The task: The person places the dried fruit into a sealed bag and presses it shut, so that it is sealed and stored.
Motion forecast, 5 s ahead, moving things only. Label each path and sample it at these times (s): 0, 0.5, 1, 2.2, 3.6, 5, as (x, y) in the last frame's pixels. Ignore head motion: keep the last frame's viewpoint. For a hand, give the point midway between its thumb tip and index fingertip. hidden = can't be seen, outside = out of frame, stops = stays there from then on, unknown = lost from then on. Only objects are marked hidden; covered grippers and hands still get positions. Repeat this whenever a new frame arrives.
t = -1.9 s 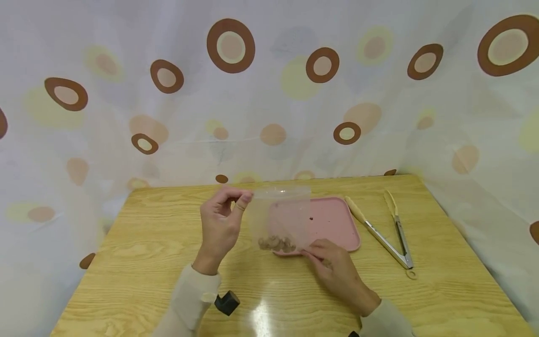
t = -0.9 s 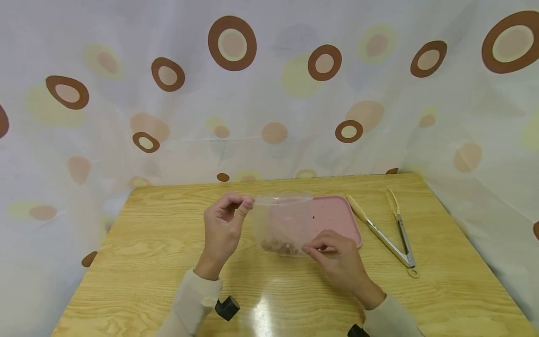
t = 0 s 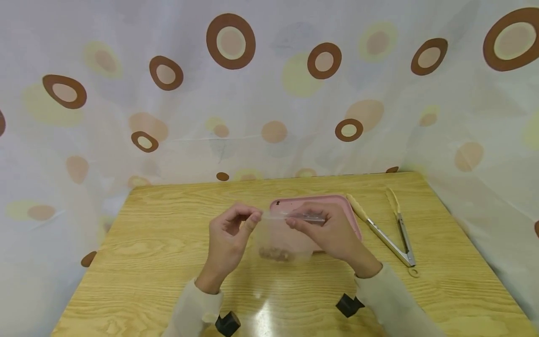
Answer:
clear zip bag with dried fruit: (285, 238) (290, 239) (287, 249) (271, 247) (284, 252) (284, 250)
left hand: (267, 215) (273, 224) (275, 229) (261, 224) (268, 238) (275, 233)
right hand: (294, 220) (294, 221) (296, 230) (308, 232) (312, 233) (304, 232)

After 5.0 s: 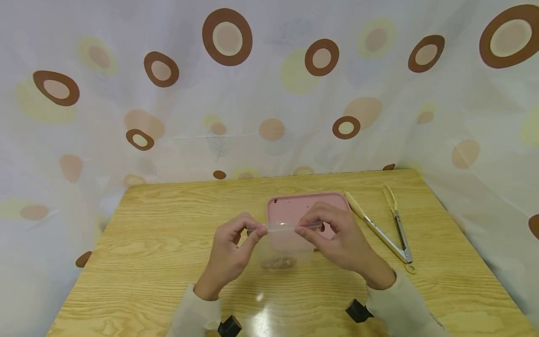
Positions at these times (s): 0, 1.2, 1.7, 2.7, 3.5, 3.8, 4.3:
clear zip bag with dried fruit: (282, 248) (280, 255) (281, 254) (280, 253) (277, 254) (272, 252) (280, 253)
left hand: (273, 232) (284, 236) (281, 234) (278, 236) (271, 235) (257, 231) (265, 237)
right hand: (302, 230) (290, 236) (293, 232) (286, 235) (287, 236) (299, 233) (312, 238)

